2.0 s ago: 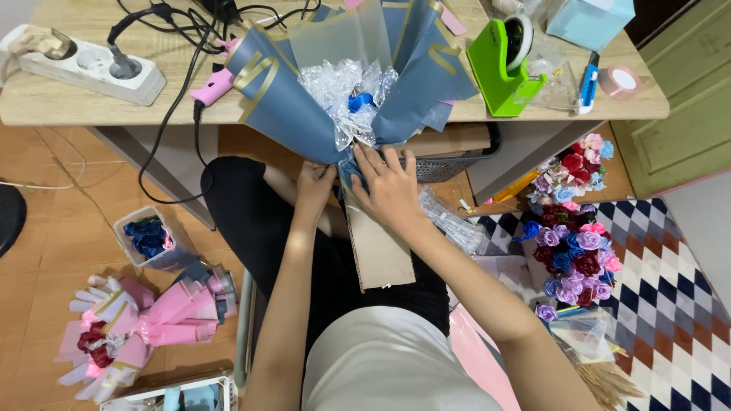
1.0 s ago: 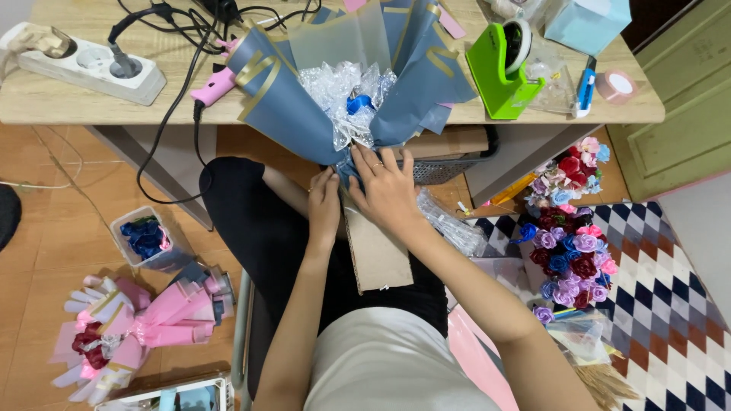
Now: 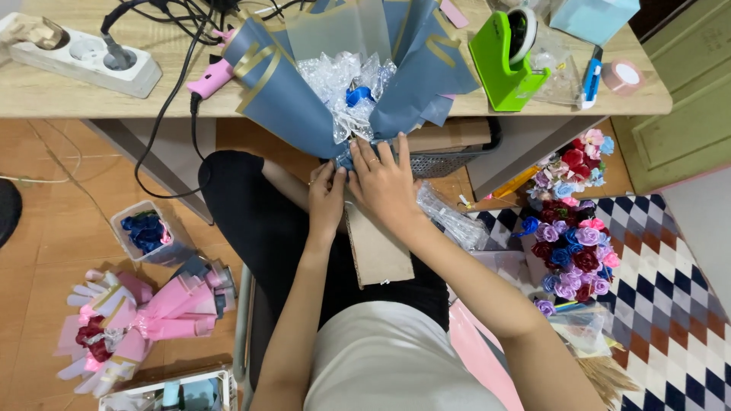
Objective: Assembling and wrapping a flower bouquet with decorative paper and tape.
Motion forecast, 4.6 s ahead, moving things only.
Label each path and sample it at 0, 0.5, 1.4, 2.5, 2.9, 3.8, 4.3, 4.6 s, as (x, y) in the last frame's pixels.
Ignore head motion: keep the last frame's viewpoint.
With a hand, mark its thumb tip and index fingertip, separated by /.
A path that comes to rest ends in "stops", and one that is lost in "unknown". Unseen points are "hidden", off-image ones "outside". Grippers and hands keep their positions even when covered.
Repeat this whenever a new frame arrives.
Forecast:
right hand: (353, 169)/(352, 143) (352, 170)/(354, 145) (352, 171)/(353, 142) (352, 173)/(353, 144) (352, 173)/(353, 143) (380, 187)/(377, 164) (370, 180)/(365, 163) (348, 178)/(353, 151)

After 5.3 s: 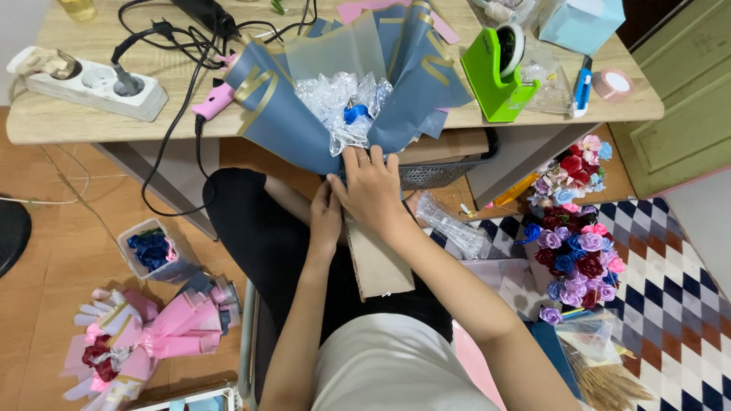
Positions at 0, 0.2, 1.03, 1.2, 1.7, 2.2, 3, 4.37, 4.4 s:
bouquet wrapped in blue gold-edged paper: (347, 126) (336, 126) (141, 152) (140, 151) (195, 141) (201, 144) (227, 142) (333, 121) (335, 122)
blue gold-edged wrapping paper sheet: hidden hidden (378, 46) (378, 46) (400, 42) (401, 66) (425, 94) (480, 189) (479, 192)
left hand: (336, 182)/(338, 173) (329, 189)/(330, 177) (187, 222)/(183, 213) (186, 222)/(183, 213) (218, 214)/(216, 204) (220, 217)/(221, 207) (245, 205)/(242, 195) (324, 183)/(316, 173) (326, 182)/(318, 173)
right hand: (326, 173)/(349, 160) (331, 192)/(345, 169) (380, 186)/(376, 171) (397, 131)/(399, 110) (421, 77)/(424, 60) (454, 107)/(447, 102) (453, 127)/(451, 122) (501, 231)/(499, 216) (503, 231)/(501, 217)

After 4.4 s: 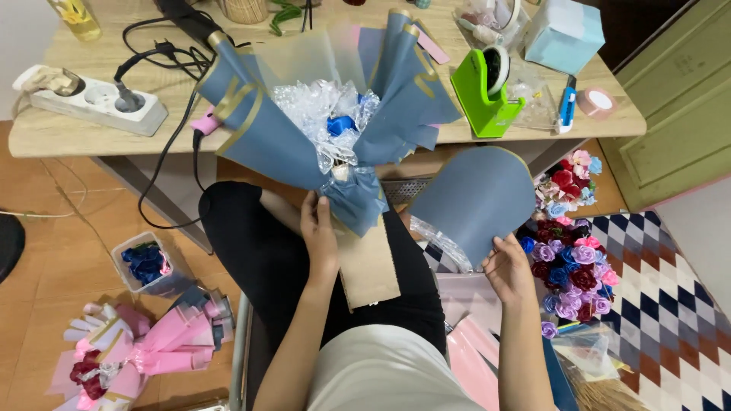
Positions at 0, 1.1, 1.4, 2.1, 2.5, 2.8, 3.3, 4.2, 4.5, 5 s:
blue gold-edged wrapping paper sheet: (473, 205) (464, 224) (453, 225) (400, 281) (397, 274) (429, 254) (420, 248) (389, 253) stops
left hand: (324, 196)/(315, 187) (365, 242)/(378, 235) (372, 245)/(387, 235) (343, 268)/(358, 248) (343, 263)/(349, 227) (346, 256)/(346, 219) (392, 269)/(380, 223) (401, 271)/(397, 248) (401, 270)/(395, 251) (395, 263)/(392, 254)
right hand: (497, 244)/(495, 230) (465, 238)/(467, 227) (438, 256)/(438, 239) (515, 262)/(454, 246) (455, 254)/(438, 254) (485, 245)/(465, 239) (449, 260)/(428, 250) (413, 269)/(407, 275) (411, 267)/(406, 273) (409, 270)/(401, 271)

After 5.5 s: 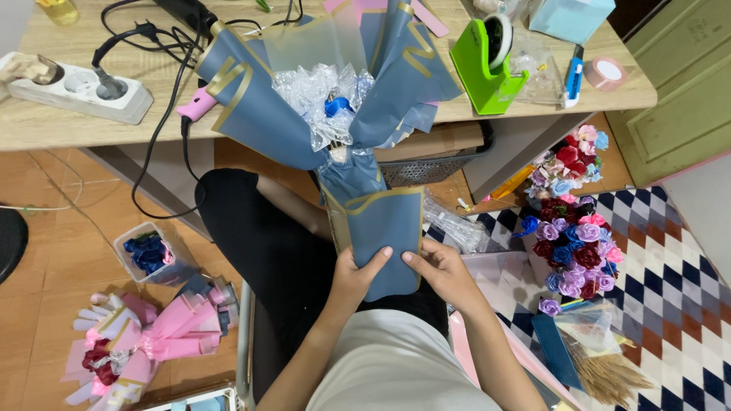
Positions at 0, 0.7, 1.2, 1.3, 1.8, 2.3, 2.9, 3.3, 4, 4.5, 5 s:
blue gold-edged wrapping paper sheet: (385, 242) (378, 237) (374, 235) (374, 235) (373, 233) (431, 200) (438, 203) (436, 205) (438, 201) (431, 210) (434, 219)
left hand: (392, 250)/(390, 239) (388, 242)/(386, 240) (386, 238)/(383, 239) (385, 240)/(382, 235) (383, 240)/(379, 230) (394, 254)/(391, 239) (389, 255)/(387, 260) (384, 250)/(383, 255) (392, 249)/(389, 257) (390, 246)/(393, 248) (391, 252)/(389, 254)
right hand: (401, 255)/(393, 253) (396, 264)/(401, 247) (392, 277)/(387, 268) (392, 279)/(388, 275) (394, 285)/(390, 283) (404, 251)/(402, 239) (396, 260)/(404, 234) (390, 259)/(400, 235) (390, 250)/(402, 234) (396, 250)/(406, 236) (396, 247)/(405, 232)

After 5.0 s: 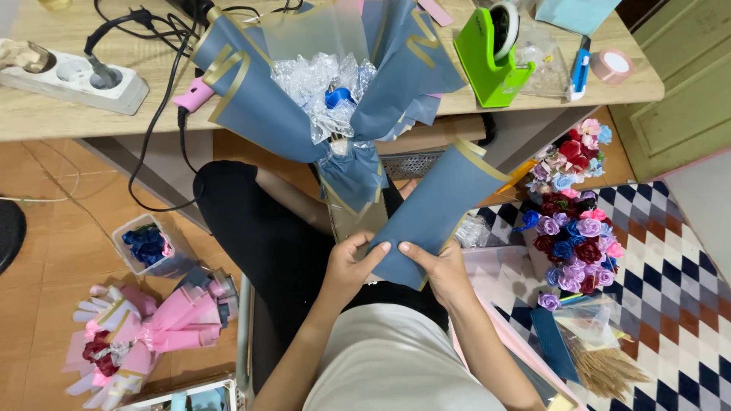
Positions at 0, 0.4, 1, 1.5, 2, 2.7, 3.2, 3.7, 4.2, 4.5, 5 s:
blue gold-edged wrapping paper sheet: (435, 213) (435, 213) (445, 205) (431, 224) (449, 235) (456, 222) (440, 230) (440, 212) (434, 214) (440, 223) (439, 234)
left hand: (391, 247)/(389, 249) (390, 245)/(390, 247) (394, 245)/(389, 252) (390, 242)/(393, 243) (389, 243)/(393, 242) (398, 256)/(387, 262) (402, 260)/(395, 267) (389, 242)/(389, 247) (384, 243)/(381, 247) (389, 249)/(386, 252) (398, 259)/(395, 263)
right hand: (396, 242)/(406, 227) (394, 248)/(404, 228) (395, 246)/(408, 227) (394, 250)/(405, 228) (394, 254)/(405, 232) (395, 253)/(403, 233) (396, 262)/(404, 236) (393, 254)/(403, 223) (431, 240)/(446, 208) (426, 248)/(440, 215) (441, 235)/(435, 220)

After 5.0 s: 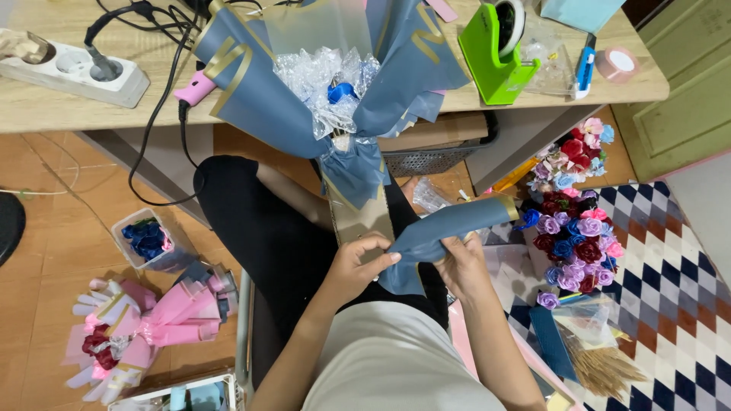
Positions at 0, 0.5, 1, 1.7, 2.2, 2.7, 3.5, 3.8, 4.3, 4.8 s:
bouquet wrapped in blue gold-edged paper: (333, 105) (333, 105) (333, 105) (333, 105) (333, 105) (333, 104) (369, 99) (383, 151) (398, 166) (398, 165)
blue gold-edged wrapping paper sheet: (442, 231) (439, 234) (441, 233) (424, 225) (372, 193) (356, 174) (346, 154) (364, 189) (377, 205) (377, 205)
left hand: (401, 256)/(398, 260) (391, 255)/(386, 260) (406, 270)/(397, 278) (371, 254)/(367, 259) (331, 227)/(331, 233) (326, 210)/(327, 219) (318, 184)/(319, 194) (329, 208)/(328, 211) (341, 217)/(341, 218) (338, 213)/(340, 213)
right hand: (443, 232)/(438, 217) (449, 235)/(442, 214) (452, 225)/(437, 217) (483, 221)/(472, 223) (451, 188)/(438, 184) (363, 144)/(361, 143) (373, 166)/(380, 163) (371, 208)/(378, 200) (473, 274)/(468, 263) (450, 241)/(453, 219)

